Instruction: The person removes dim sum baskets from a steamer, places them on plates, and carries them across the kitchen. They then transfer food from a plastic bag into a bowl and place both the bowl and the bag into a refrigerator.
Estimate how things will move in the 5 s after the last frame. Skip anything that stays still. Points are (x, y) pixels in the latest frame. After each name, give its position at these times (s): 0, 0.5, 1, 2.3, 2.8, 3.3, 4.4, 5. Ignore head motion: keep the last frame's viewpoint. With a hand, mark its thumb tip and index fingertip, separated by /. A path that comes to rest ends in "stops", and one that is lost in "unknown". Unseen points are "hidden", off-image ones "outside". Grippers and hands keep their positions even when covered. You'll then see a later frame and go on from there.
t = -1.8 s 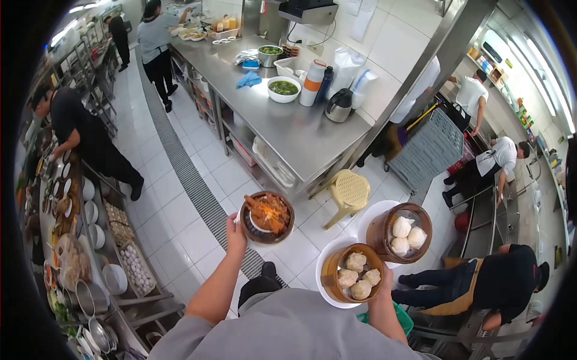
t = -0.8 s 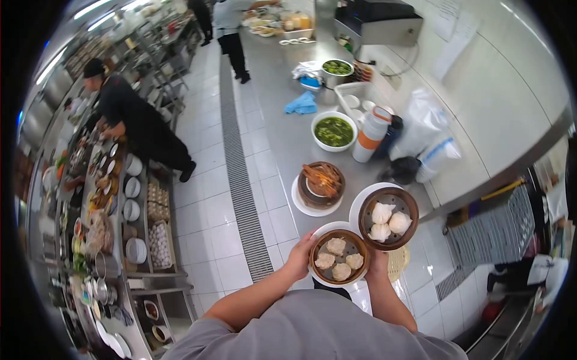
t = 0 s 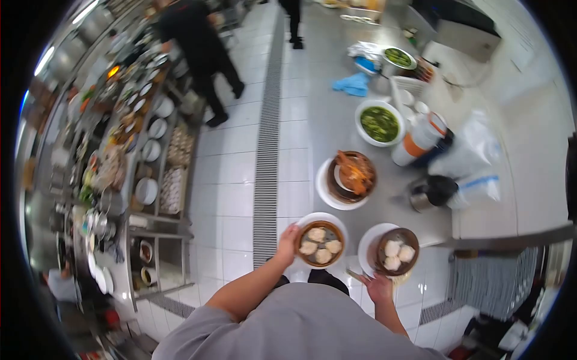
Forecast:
siu mai steamer basket on plate: (320, 243) (339, 237) (339, 237) hidden hidden hidden hidden hidden
white dumpling steamer basket on plate: (395, 252) (399, 226) (399, 226) hidden hidden hidden hidden hidden
large clear plastic bag of food packets: (110, 167) (110, 167) (110, 167) (110, 168) (106, 168) (109, 167) (94, 168) (94, 168)
wrapped brown meat packet: hidden hidden hidden hidden hidden hidden (100, 153) (107, 206)
left hand: (296, 224)/(302, 220) (310, 219)/(305, 213) (186, 227)/(186, 221) (89, 173)/(83, 172) (99, 176)/(97, 176) (106, 174)/(104, 173) (93, 202)/(93, 209) (111, 194)/(107, 198)
right hand: (375, 273)/(376, 264) (381, 251)/(372, 251) (305, 250)/(307, 250) (106, 161)/(105, 163) (107, 158)/(104, 159) (112, 159)/(107, 166) (88, 148)/(88, 146) (90, 200)/(91, 199)

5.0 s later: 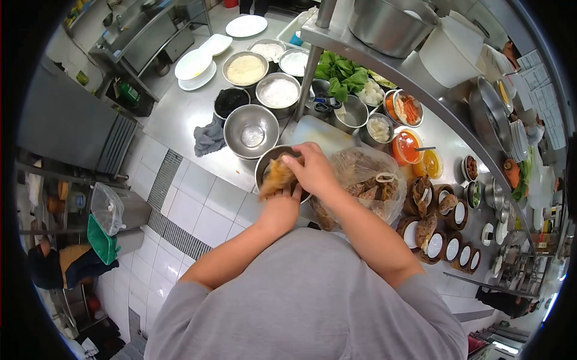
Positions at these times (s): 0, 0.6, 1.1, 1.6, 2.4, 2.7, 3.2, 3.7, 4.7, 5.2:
wrapped brown meat packet: (278, 176) (293, 179) hidden hidden hidden hidden hidden hidden hidden hidden
wrapped brown meat packet: hidden hidden hidden (352, 198) (299, 142) (281, 177) (289, 176) hidden hidden hidden
wrapped brown meat packet: hidden hidden hidden hidden hidden hidden (363, 202) (321, 165) (292, 172) (289, 171)
left hand: (295, 201)/(294, 182) (276, 180)/(276, 164) (303, 183)/(294, 157) (304, 189)/(305, 169) (282, 186)/(289, 168) (285, 201)/(283, 178) (293, 189)/(287, 176) (290, 192)/(281, 181) (287, 185)/(291, 172) (295, 185)/(286, 174)
right hand: (289, 154)/(298, 145) (354, 204)/(363, 175) (350, 208)/(341, 195) (351, 206)/(347, 193) (312, 163)/(322, 140) (299, 188)/(295, 170) (366, 211)/(368, 195) (336, 175)/(339, 163) (348, 199)/(356, 186) (385, 186)/(383, 185)

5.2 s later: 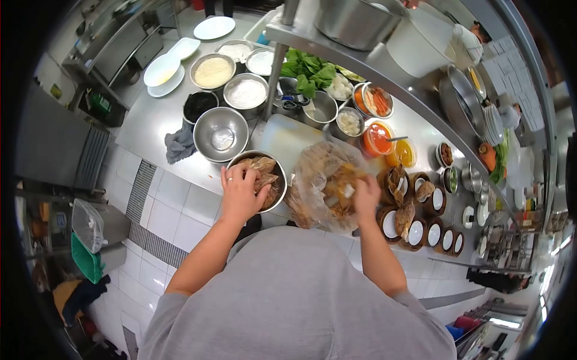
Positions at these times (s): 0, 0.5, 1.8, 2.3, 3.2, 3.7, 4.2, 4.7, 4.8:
wrapped brown meat packet: (343, 189) (251, 166) (277, 177) (277, 177) (277, 177) (277, 177) hidden hidden hidden
wrapped brown meat packet: hidden hidden hidden hidden (358, 187) (375, 180) (358, 186) (270, 194) (271, 195)
wrapped brown meat packet: hidden hidden hidden hidden (338, 178) (340, 170) (288, 173) (246, 171) (248, 172)
left hand: (268, 185)/(258, 175) (258, 183)/(253, 172) (319, 218)/(332, 195) (314, 209)/(319, 196) (320, 189)/(318, 179) (323, 161)/(324, 148) (274, 183)/(272, 178) (247, 189)/(239, 162) (246, 191)/(247, 166)
right hand: (359, 179)/(356, 178) (262, 160)/(260, 141) (350, 218)/(337, 200) (345, 217)/(338, 198) (363, 189)/(367, 182) (384, 186)/(381, 176) (370, 193)/(361, 177) (271, 182)/(267, 168) (277, 186)/(273, 172)

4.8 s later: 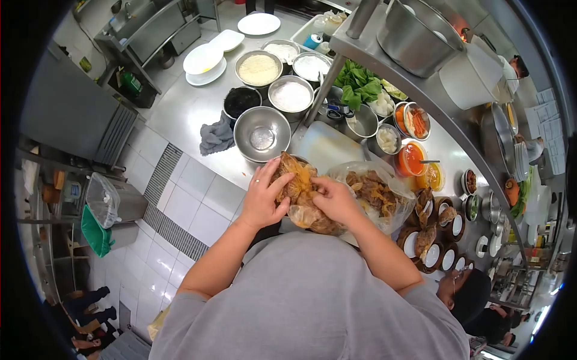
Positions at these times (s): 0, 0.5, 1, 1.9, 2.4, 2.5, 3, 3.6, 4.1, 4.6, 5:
deep steel bowl: (290, 187) (290, 187) (290, 187) (290, 187) (287, 179) (287, 179) (272, 202) (170, 182) (135, 117) (113, 83) (110, 60)
wrapped brown meat packet: (308, 203) (298, 177) (290, 166) (293, 164) (302, 174) (302, 173) hidden hidden hidden hidden hidden
wrapped brown meat packet: (291, 178) (279, 183) (273, 177) (284, 183) (285, 183) (285, 183) hidden hidden hidden hidden hidden
left hand: (286, 196)/(291, 172) (291, 197)/(285, 172) (286, 206)/(275, 159) (296, 197)/(280, 153) (253, 183)/(255, 183) (257, 181)/(258, 184) (246, 206)/(246, 210) (143, 192)/(145, 193) (106, 137)/(108, 137) (72, 150)/(74, 149) (56, 81)/(56, 80)
right hand: (316, 195)/(313, 180) (297, 172)/(305, 157) (281, 177)/(291, 152) (283, 168)/(294, 149) (318, 197)/(317, 189) (315, 191)/(313, 188) (300, 214)/(302, 217) (176, 190)/(187, 171) (135, 112)/(143, 101) (112, 73)/(112, 78) (107, 54)/(108, 58)

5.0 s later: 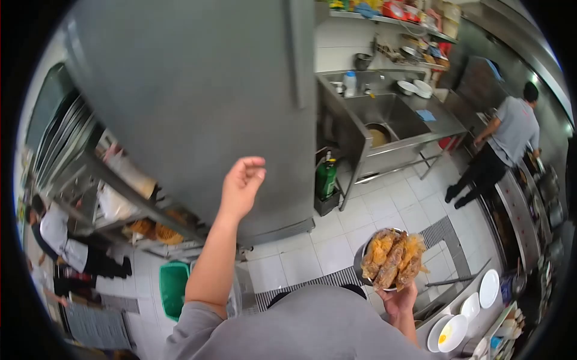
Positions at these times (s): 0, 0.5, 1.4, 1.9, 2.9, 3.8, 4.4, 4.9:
deep steel bowl: (392, 259) (383, 174) (254, 186) (208, 176) (179, 144) (188, 134) (188, 134) hidden
refrigerator door: (207, 108) (207, 108) (123, 205) (123, 190) (123, 190) (123, 190) (142, 244) (207, 188)
shallow steel bowl of raw meat: hidden hidden (196, 138) (196, 138) (226, 103) (239, 100) (239, 100) hidden
left hand: (262, 170)/(261, 161) (293, 118)/(278, 104) (218, 224)/(195, 223) (213, 189)/(198, 186) (188, 156)/(175, 159) (215, 180)/(197, 178) (214, 312)/(200, 314) (321, 312)/(295, 317)
right hand: (407, 272)/(396, 262) (403, 177)/(393, 169) (270, 170)/(262, 180) (229, 167)/(226, 174) (227, 113)/(234, 105) (240, 148)/(235, 135) (296, 198)/(286, 197) (323, 246)/(318, 245)

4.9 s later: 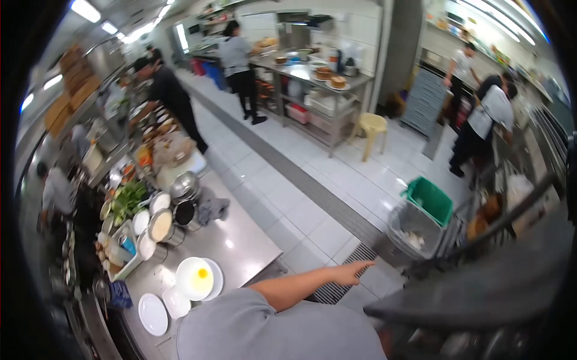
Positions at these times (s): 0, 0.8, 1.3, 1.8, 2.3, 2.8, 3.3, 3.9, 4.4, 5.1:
large clear plastic bag of food packets: (171, 148) (171, 148) (171, 148) (171, 148) (171, 148) (171, 148) (170, 147) (171, 147) (166, 140) (158, 118)
wrapped brown meat packet: hidden hidden hidden hidden hidden hidden hidden hidden (153, 134) (150, 119)
left hand: (355, 280)/(374, 262) (268, 218)/(263, 212) (262, 215)/(255, 209) (233, 150)/(228, 147) (219, 131)/(212, 130) (167, 135)/(161, 134) (170, 151)/(164, 155) (170, 149)/(161, 156) (164, 142)/(159, 153) (158, 109)/(151, 120)
right hand: (373, 331)/(377, 329) (384, 268)/(385, 270) (369, 142)/(369, 147) (355, 185)/(357, 187) (320, 125)/(321, 127) (205, 102)/(202, 103) (182, 115)/(179, 118) (168, 149)/(160, 156) (156, 129)/(152, 134) (151, 118)/(150, 120)

